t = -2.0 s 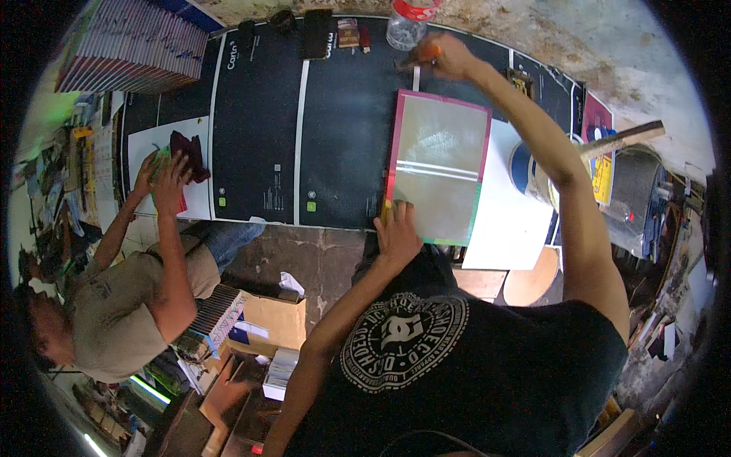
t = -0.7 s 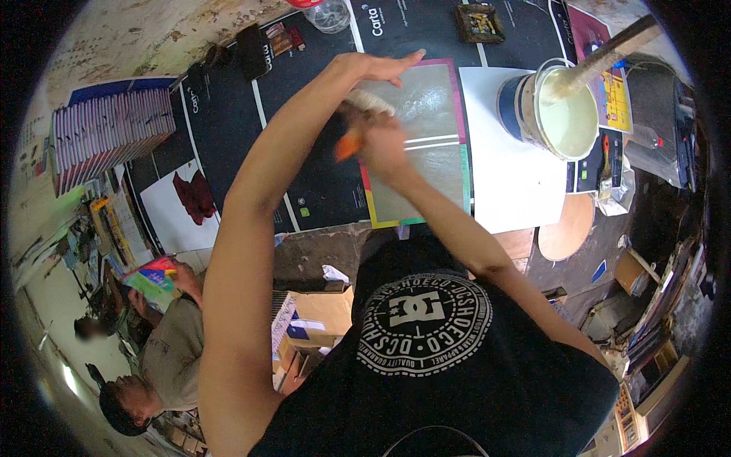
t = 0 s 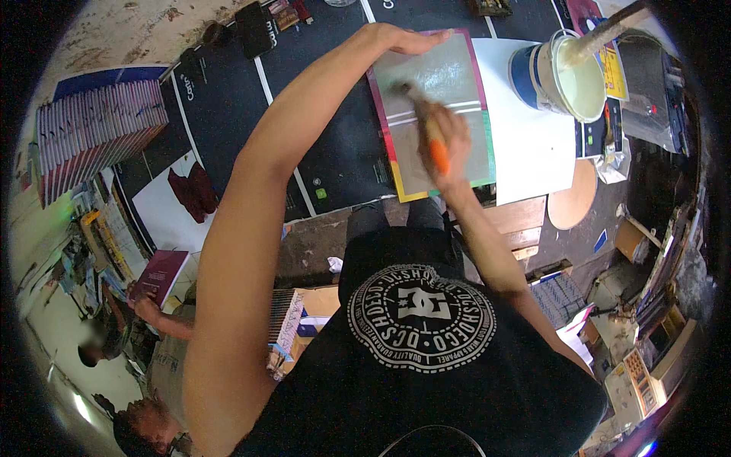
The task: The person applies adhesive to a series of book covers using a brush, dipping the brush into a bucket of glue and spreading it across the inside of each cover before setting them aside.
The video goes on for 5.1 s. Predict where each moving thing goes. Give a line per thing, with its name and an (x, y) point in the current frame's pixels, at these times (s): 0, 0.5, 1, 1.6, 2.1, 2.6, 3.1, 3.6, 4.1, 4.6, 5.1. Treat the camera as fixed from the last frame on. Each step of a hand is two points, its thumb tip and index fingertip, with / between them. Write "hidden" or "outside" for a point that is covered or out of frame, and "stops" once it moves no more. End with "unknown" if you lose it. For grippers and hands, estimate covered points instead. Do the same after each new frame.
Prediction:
wide glue brush with orange handle: (426, 123) (404, 154) (399, 211) (412, 231) (404, 242) (464, 227) (484, 183) (496, 159) (555, 151) (500, 92) (523, 102)
left hand: (446, 40)/(426, 40) (455, 43)/(436, 35) (449, 54)/(431, 42) (441, 65)/(423, 53) (441, 70)/(424, 58) (446, 76)/(429, 62) (446, 81)/(430, 66) (445, 79)/(429, 63) (407, 147)/(384, 116) (415, 174)/(388, 133) (419, 175)/(391, 134)
right hand: (408, 149)/(404, 124) (407, 169)/(399, 147) (404, 213)/(388, 197) (420, 230)/(408, 216) (414, 227)/(398, 214) (465, 218)/(449, 205) (480, 181)/(468, 171) (501, 162)/(489, 157) (540, 142)/(549, 131) (493, 82)/(492, 83) (502, 93)/(504, 86)

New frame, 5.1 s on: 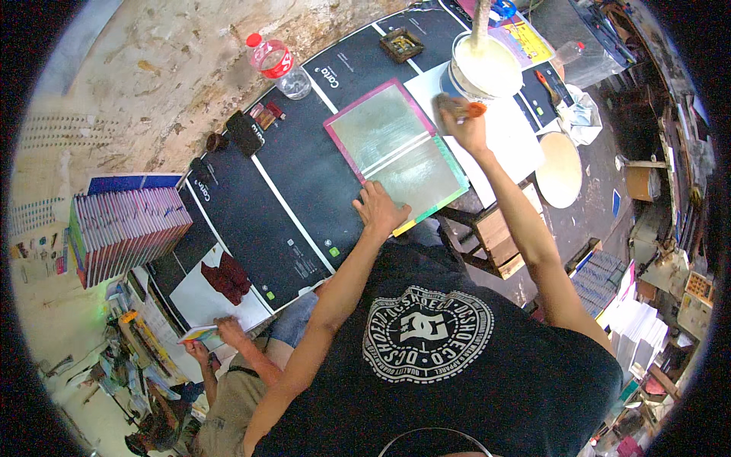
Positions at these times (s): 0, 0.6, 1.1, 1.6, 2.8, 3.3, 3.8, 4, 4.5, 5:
wide glue brush with orange handle: (459, 111) (388, 121) (359, 88) (316, 93) (392, 238) (434, 220) (391, 148) (451, 124) (425, 125) (395, 144)
left hand: (408, 207)/(375, 183) (406, 211)/(374, 187) (411, 209)/(378, 186) (402, 204)/(379, 188) (366, 99)/(358, 114) (360, 122)/(341, 117) (420, 208)/(385, 195) stops
right hand: (440, 112)/(440, 106) (394, 119)/(390, 112) (360, 98)/(350, 92) (331, 104)/(324, 98) (397, 239)/(383, 229) (431, 224)/(426, 219) (383, 150)/(391, 148) (438, 125)/(442, 121) (427, 135)/(420, 131) (405, 149)/(400, 142)

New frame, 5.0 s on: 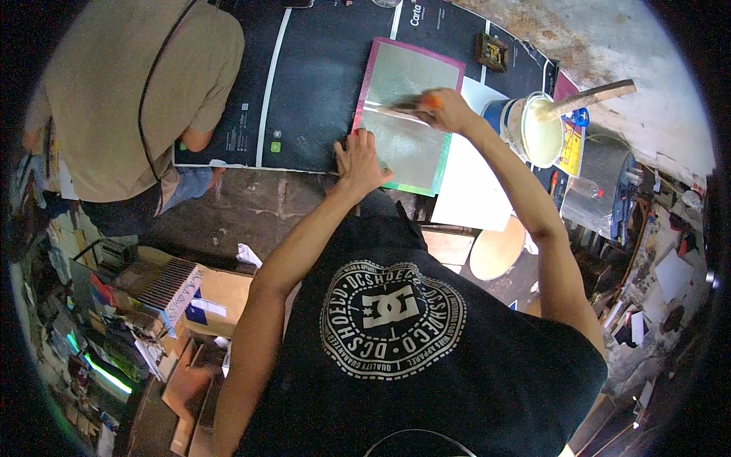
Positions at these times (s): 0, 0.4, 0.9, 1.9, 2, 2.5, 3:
wide glue brush with orange handle: (416, 105) (413, 92) (454, 103) (457, 139) (492, 175) (447, 151) (448, 244)
left hand: (388, 173)/(370, 138) (388, 172)/(373, 137) (386, 173)/(371, 138) (385, 172)/(368, 139) (383, 166)/(366, 134) (368, 100)/(351, 94) (354, 93)/(340, 92)
right hand: (419, 117)/(421, 108) (419, 106)/(421, 98) (446, 112)/(449, 102) (456, 136)/(458, 142) (488, 167)/(489, 174) (451, 151)/(453, 156) (447, 236)/(449, 245)

